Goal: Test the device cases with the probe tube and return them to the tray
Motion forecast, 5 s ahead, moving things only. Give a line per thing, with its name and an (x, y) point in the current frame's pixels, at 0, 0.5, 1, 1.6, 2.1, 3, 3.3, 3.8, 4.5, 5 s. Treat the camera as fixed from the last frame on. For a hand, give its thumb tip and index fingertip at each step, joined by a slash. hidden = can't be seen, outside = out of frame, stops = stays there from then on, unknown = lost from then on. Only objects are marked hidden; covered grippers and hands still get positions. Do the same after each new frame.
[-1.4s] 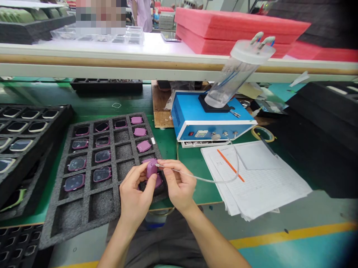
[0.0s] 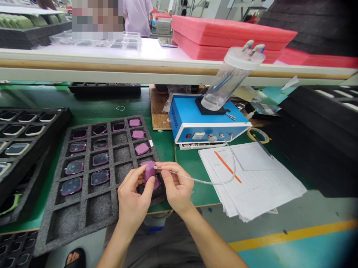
clear probe tube: (213, 183) (213, 183) (219, 192) (220, 191) (223, 181) (212, 186) (210, 186) (210, 186) (209, 191) (211, 184)
purple device case: (150, 172) (150, 171) (123, 166) (124, 172) stops
purple device case: (119, 126) (119, 126) (119, 126) (119, 126) (118, 126) (152, 170) (152, 170) (153, 171) (153, 175) (149, 171)
left hand: (153, 177)/(151, 166) (153, 176)/(150, 165) (125, 171)/(129, 162) (133, 204)/(139, 192) (124, 121)/(125, 123) (157, 176)/(152, 166) (156, 177)/(153, 166) (157, 178)/(153, 167) (156, 182)/(153, 171) (153, 178)/(151, 168)
right hand: (163, 171)/(159, 170) (163, 171)/(159, 170) (170, 174)/(168, 173) (167, 176)/(163, 175) (170, 171)/(169, 168) (165, 175)/(162, 173) (165, 174)/(162, 172) (164, 175)/(161, 173) (162, 179)/(159, 178) (162, 175)/(157, 174)

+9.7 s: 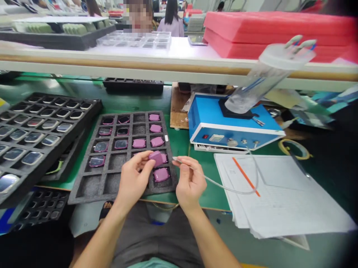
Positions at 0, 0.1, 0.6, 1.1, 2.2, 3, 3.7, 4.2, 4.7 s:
clear probe tube: (232, 190) (229, 188) (226, 184) stops
left hand: (151, 160)/(150, 153) (163, 163)/(160, 156) (164, 163)/(157, 158) stops
right hand: (184, 165)/(179, 163) (182, 166)/(178, 163) (179, 166)/(175, 163) (180, 166)/(176, 163) (180, 166)/(176, 162) (177, 165)/(173, 161) stops

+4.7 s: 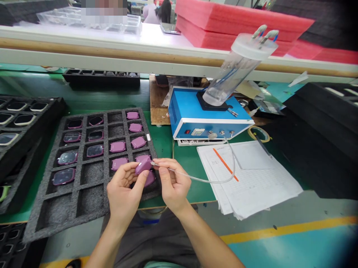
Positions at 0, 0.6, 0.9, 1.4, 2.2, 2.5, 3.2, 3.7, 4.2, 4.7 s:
clear probe tube: (211, 182) (212, 182) (212, 181) (213, 180) (214, 181) (218, 196) (214, 187) (215, 191) (211, 187) (207, 186)
purple device case: (144, 165) (143, 164) (143, 166) (142, 166) (144, 165) (145, 163) (117, 132) stops
purple device case: (95, 150) (95, 150) (95, 150) (95, 150) (95, 150) (95, 150) (93, 157) (142, 166) stops
left hand: (148, 171)/(139, 166) (149, 171)/(139, 166) (148, 171)/(139, 165) (148, 171)/(138, 164) (148, 170)/(139, 164) (141, 163)/(140, 157) (100, 159)/(102, 151) (146, 168)/(139, 158) (147, 169)/(137, 164) (148, 169)/(138, 165)
right hand: (161, 169)/(157, 167) (161, 169)/(157, 167) (160, 168)/(156, 166) (160, 167)/(156, 165) (160, 167)/(156, 166) (171, 173)/(167, 171) (165, 173)/(163, 170) (165, 172)/(160, 169) stops

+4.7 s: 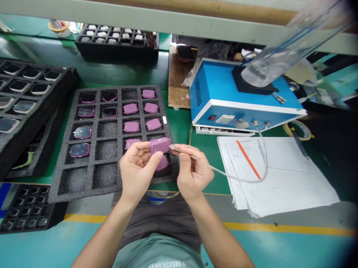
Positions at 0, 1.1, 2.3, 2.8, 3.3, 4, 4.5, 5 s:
clear probe tube: (238, 179) (238, 178) (237, 174) (224, 172) (203, 170) stops
purple device case: (161, 145) (160, 146) (161, 144) (145, 143) (111, 182) (97, 184) (101, 182) (106, 182)
left hand: (164, 152)/(153, 146) (165, 153)/(153, 148) (163, 151)/(150, 145) (153, 147)/(143, 133) (128, 179)/(122, 173) (119, 175)/(117, 172) (131, 170)/(132, 165) (135, 175)/(132, 169)
right hand: (182, 155)/(178, 151) (180, 154)/(176, 151) (179, 150)/(172, 148) (167, 150)/(168, 139) (135, 172)/(128, 176) (140, 157)/(140, 158) (147, 178)/(141, 179) (145, 175)/(138, 178)

